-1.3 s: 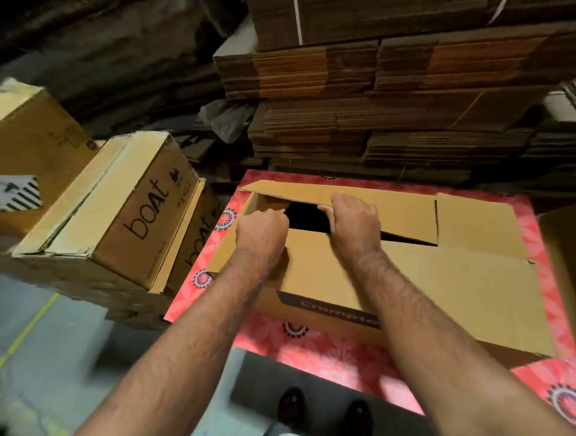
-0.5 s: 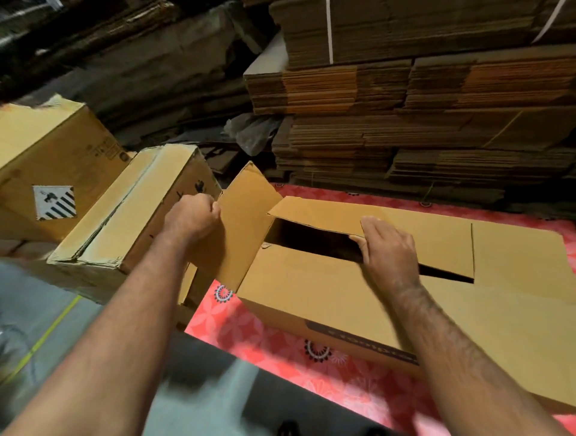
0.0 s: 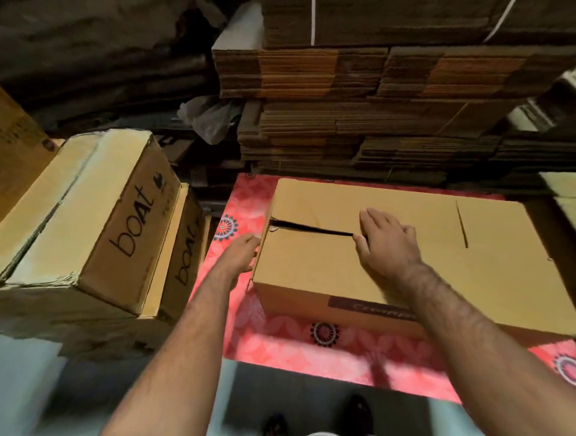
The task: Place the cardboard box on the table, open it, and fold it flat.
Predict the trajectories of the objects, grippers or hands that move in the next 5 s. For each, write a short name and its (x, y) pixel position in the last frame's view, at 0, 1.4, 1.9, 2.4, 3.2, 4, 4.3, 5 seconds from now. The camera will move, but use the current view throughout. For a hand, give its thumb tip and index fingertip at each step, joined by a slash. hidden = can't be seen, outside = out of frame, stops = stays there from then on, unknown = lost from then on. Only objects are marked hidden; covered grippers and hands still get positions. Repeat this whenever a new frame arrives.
Crompton cardboard box: (405, 261) (341, 280) (358, 272) (377, 274) (378, 269) (387, 272) (382, 280) (394, 286)
left hand: (260, 239)/(271, 243) (322, 264)/(304, 237) (395, 283)/(375, 243) (384, 279)/(370, 236) (372, 277)/(365, 234) (392, 344)/(373, 277) (308, 372)/(327, 304) (252, 286)/(212, 243)
right hand: (357, 233)/(364, 210) (359, 288)/(381, 276) (521, 269)/outside (456, 272)/(463, 244) (389, 196)/(392, 187) (387, 360)/(406, 290) (404, 383)/(425, 316) (534, 311)/outside

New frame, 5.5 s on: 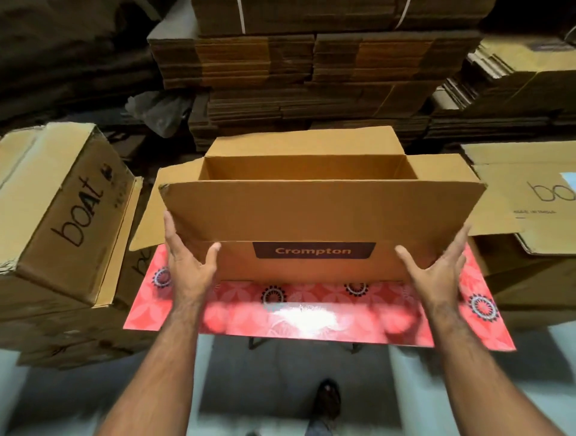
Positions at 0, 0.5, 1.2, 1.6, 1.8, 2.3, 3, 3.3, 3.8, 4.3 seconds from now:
Crompton cardboard box: (315, 211) (325, 193) (329, 229) (334, 229) (327, 239) (326, 255) (330, 247) (325, 248) (326, 255) (344, 248)
left hand: (217, 245)/(164, 211) (224, 175)/(187, 138) (240, 162)/(228, 155) (310, 289)/(290, 218) (293, 306)/(294, 232) (276, 329)/(302, 240) (296, 216)/(285, 189) (305, 229)/(283, 190) (300, 231)/(285, 191) (313, 227)/(284, 192)
right hand: (395, 248)/(463, 227) (418, 183)/(475, 145) (405, 167)/(435, 163) (334, 287)/(351, 220) (341, 313)/(347, 231) (356, 333)/(347, 245) (358, 198)/(372, 171) (387, 221)/(402, 190) (560, 306)/(574, 304) (479, 252)/(505, 218)

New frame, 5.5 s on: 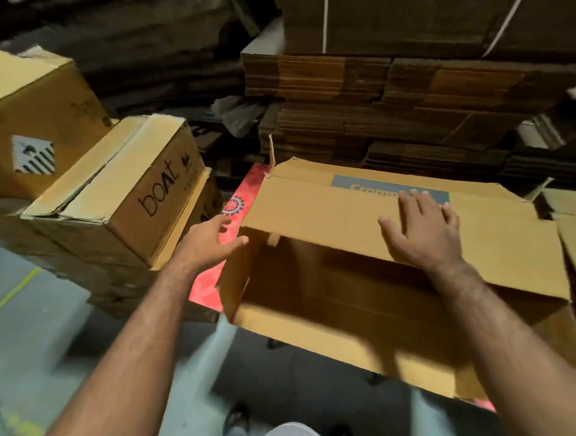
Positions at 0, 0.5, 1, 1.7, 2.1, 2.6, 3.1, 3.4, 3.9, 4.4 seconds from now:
Crompton cardboard box: (392, 270) (285, 239) (269, 255) (272, 256) (273, 252) (292, 259) (304, 257) (311, 242) (348, 171) outside
left hand: (245, 238)/(230, 221) (216, 205)/(213, 203) (194, 249)/(187, 244) (221, 305)/(232, 279) (237, 307)/(248, 279) (247, 302)/(235, 291) (232, 277)/(226, 282) (238, 265)/(231, 254) (276, 157)/(256, 154) (534, 136)/(494, 133)
right hand: (384, 217)/(403, 193) (311, 203)/(336, 177) (257, 277)/(276, 236) (240, 333)/(249, 297) (302, 316)/(334, 302) (358, 359)/(366, 354) (373, 339)/(375, 345) (372, 302)/(378, 302) (552, 212)/(568, 211) outside

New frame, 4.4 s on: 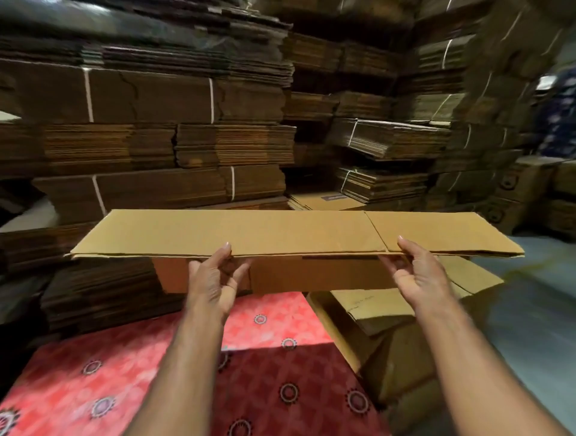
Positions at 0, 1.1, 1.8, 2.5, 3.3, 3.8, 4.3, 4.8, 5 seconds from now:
Crompton cardboard box: (297, 243) (405, 267) (408, 270) (414, 268) (388, 277) stops
left hand: (233, 248)/(212, 253) (378, 301)/(366, 302) (381, 316)/(373, 324) (365, 321)/(347, 324) (290, 322)/(276, 315) outside outside outside outside
right hand: (394, 241)/(400, 240) (468, 285)/(473, 284) (458, 288)/(475, 286) (462, 289)/(479, 283) (316, 310)/(315, 294) outside outside outside outside

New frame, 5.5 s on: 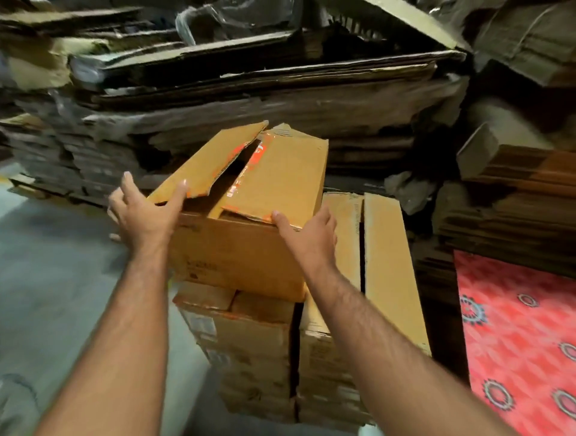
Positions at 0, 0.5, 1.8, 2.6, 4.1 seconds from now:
orange-taped box with hazard label: (243, 207) (244, 176) outside outside outside
left hand: (181, 180)/(126, 174) (185, 176)/(142, 178) outside outside outside
right hand: (274, 210)/(326, 203) (280, 187)/(315, 180) outside outside outside

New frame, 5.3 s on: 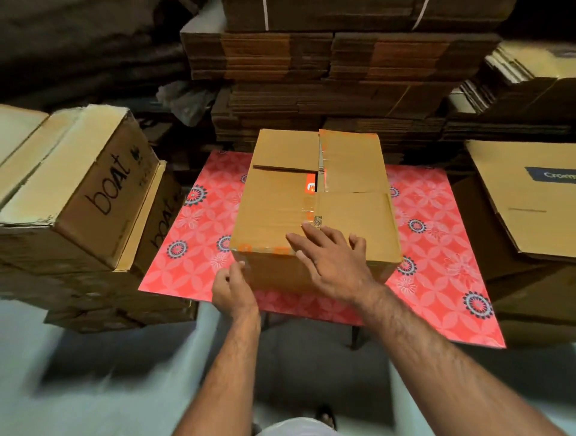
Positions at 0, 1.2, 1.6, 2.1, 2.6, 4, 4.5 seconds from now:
orange-taped box with hazard label: (317, 207) (295, 196) (298, 198) (303, 208) (308, 207) (302, 207) (297, 209)
left hand: (238, 261)/(246, 270) (329, 157)/(312, 136) (316, 168)/(310, 145) (285, 197)/(239, 175) (302, 202)/(243, 163) (184, 124)/(182, 139) (209, 185)/(200, 180)
right hand: (299, 252)/(289, 228) (252, 228)/(303, 213) (272, 217)/(309, 209) (293, 192)/(311, 171) (304, 170)/(310, 172) (312, 158)/(317, 166) (302, 183)/(313, 178)

